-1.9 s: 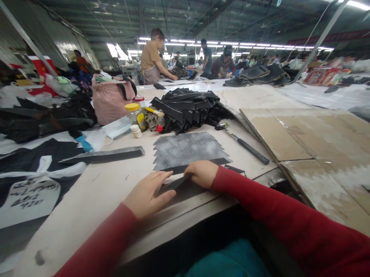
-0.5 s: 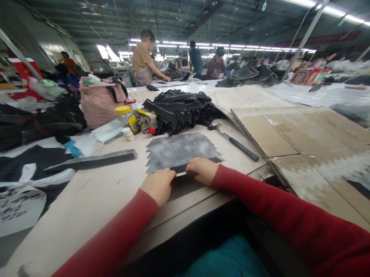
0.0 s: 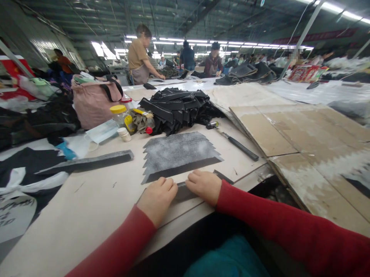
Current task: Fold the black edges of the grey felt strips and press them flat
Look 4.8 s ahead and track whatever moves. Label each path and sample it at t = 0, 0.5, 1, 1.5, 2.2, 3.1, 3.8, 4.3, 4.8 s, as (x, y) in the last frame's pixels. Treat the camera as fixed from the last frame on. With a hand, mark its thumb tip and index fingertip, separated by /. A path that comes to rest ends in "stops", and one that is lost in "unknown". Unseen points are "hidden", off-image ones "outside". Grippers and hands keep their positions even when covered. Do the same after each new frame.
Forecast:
black strip with folded edge: (183, 192) (182, 191) (176, 195) stops
mallet with black handle: (233, 141) (233, 141) (233, 141) (233, 141) hidden (237, 195) (232, 191) (217, 197) (210, 194)
left hand: (172, 191)/(175, 190) (178, 202)/(182, 186) (181, 200)/(178, 187) (195, 192)/(200, 181) (195, 192)/(202, 180) (189, 198)/(197, 186) (181, 210)/(191, 195) (179, 213)/(189, 198) (180, 214)/(189, 199)
right hand: (190, 186)/(191, 188) (183, 207)/(184, 187) (201, 189)/(203, 185) (221, 156)/(217, 155) unknown

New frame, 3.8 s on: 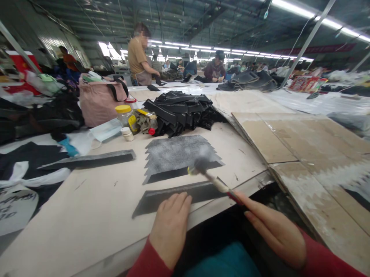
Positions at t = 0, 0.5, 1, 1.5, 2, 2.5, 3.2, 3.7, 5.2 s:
mallet with black handle: (232, 195) (217, 202) (210, 198) (206, 196) (190, 203) (187, 200) (209, 201) (216, 192) (167, 217)
left hand: (180, 213)/(191, 198) (179, 216)/(189, 201) (180, 217)/(189, 202) (180, 218)/(189, 204) (180, 222)/(189, 207) (181, 222)/(189, 207) (182, 221)/(189, 207) (182, 220)/(189, 206) (167, 234)/(173, 217)
right hand: (248, 214)/(234, 192) (234, 215)/(220, 196) (226, 215)/(213, 194) (220, 215)/(205, 194) (207, 211)/(193, 194) (206, 212)/(192, 195) (228, 213)/(214, 196) (230, 214)/(216, 193) (191, 224)/(176, 207)

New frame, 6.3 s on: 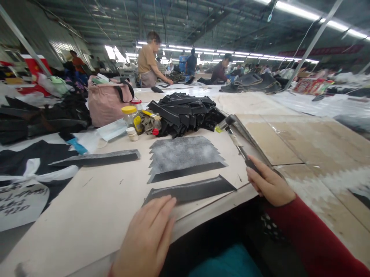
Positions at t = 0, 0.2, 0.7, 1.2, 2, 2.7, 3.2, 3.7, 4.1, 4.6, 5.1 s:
black strip with folded edge: (190, 192) (191, 190) (188, 192) (188, 192) (187, 190) (184, 192) (187, 192) (180, 170) (176, 104) hidden hidden
mallet with black handle: (243, 154) (232, 168) (214, 195) (216, 195) (204, 200) (238, 149) (242, 154) stops
left hand: (171, 221)/(176, 200) (168, 202)/(172, 188) (171, 204)/(174, 192) (170, 207)/(173, 195) (167, 220)/(171, 203) (157, 225)/(160, 204) (157, 206)/(160, 193) unknown
right hand: (248, 170)/(245, 156) (240, 183)/(235, 168) (230, 213)/(218, 192) (229, 220)/(214, 197) (215, 223)/(201, 200) (241, 154)/(239, 144) (217, 176)/(212, 164) (226, 153)/(216, 154) (200, 92)/(189, 94) (201, 82)/(199, 80) (278, 115)/(273, 115)

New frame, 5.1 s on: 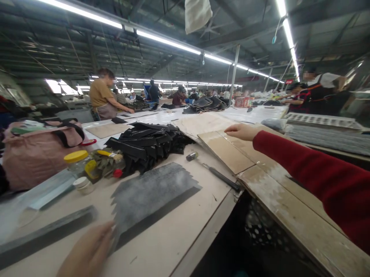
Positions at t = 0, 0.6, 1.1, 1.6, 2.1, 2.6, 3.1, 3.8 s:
wide black and grey felt strip: (161, 212) (153, 218) (150, 218) (119, 193) (41, 187) (119, 273) stops
narrow black strip with grey edge: (40, 236) (40, 236) (40, 236) (40, 236) (40, 236) (40, 236) (40, 236) (2, 259)
left hand: (113, 233)/(116, 225) (181, 199)/(183, 196) (178, 197)/(181, 195) (113, 188)/(121, 184) (78, 243)/(89, 222) (103, 236)/(107, 228) (85, 227)/(87, 222) (81, 228)/(87, 220)
right hand: (225, 134)/(222, 134) (188, 204)/(190, 208) (189, 200)/(185, 199) (185, 197)/(180, 190) (185, 199)/(180, 191) (186, 199)/(181, 193) (143, 237)/(132, 235) (91, 224)/(91, 225)

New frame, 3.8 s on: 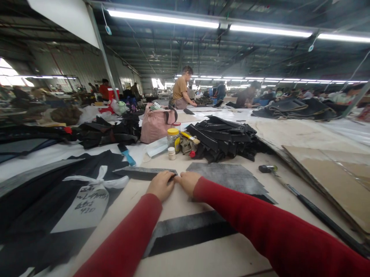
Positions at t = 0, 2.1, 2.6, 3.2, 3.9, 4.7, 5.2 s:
narrow black strip with grey edge: (143, 174) hidden hidden (222, 260) (217, 253) (227, 243) (228, 241)
left hand: (173, 180)/(176, 177) (188, 241)/(200, 226) (167, 251)/(175, 227) (157, 243)/(161, 218) (157, 243)/(161, 218) (159, 240)/(159, 215) (163, 241)/(165, 225)

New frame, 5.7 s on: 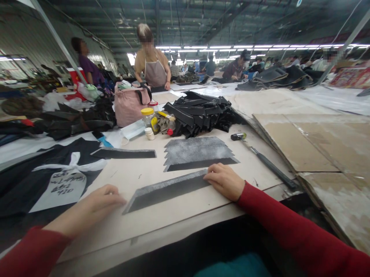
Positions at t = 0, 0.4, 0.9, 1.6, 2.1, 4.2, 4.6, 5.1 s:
narrow black strip with grey edge: (171, 190) (180, 188) (180, 188) (180, 188) (180, 188) (147, 182) (166, 190) (171, 189)
left hand: (122, 203)/(128, 203) (173, 204)/(175, 185) (154, 210)/(158, 188) (200, 189)/(203, 186) (201, 189)/(203, 187) unknown
right hand: (210, 179)/(205, 180) (175, 208)/(174, 185) (213, 203)/(212, 180) (221, 194)/(215, 191) (217, 193)/(210, 188) (196, 189)/(190, 182) (204, 172)/(201, 184) (207, 180)/(213, 186)

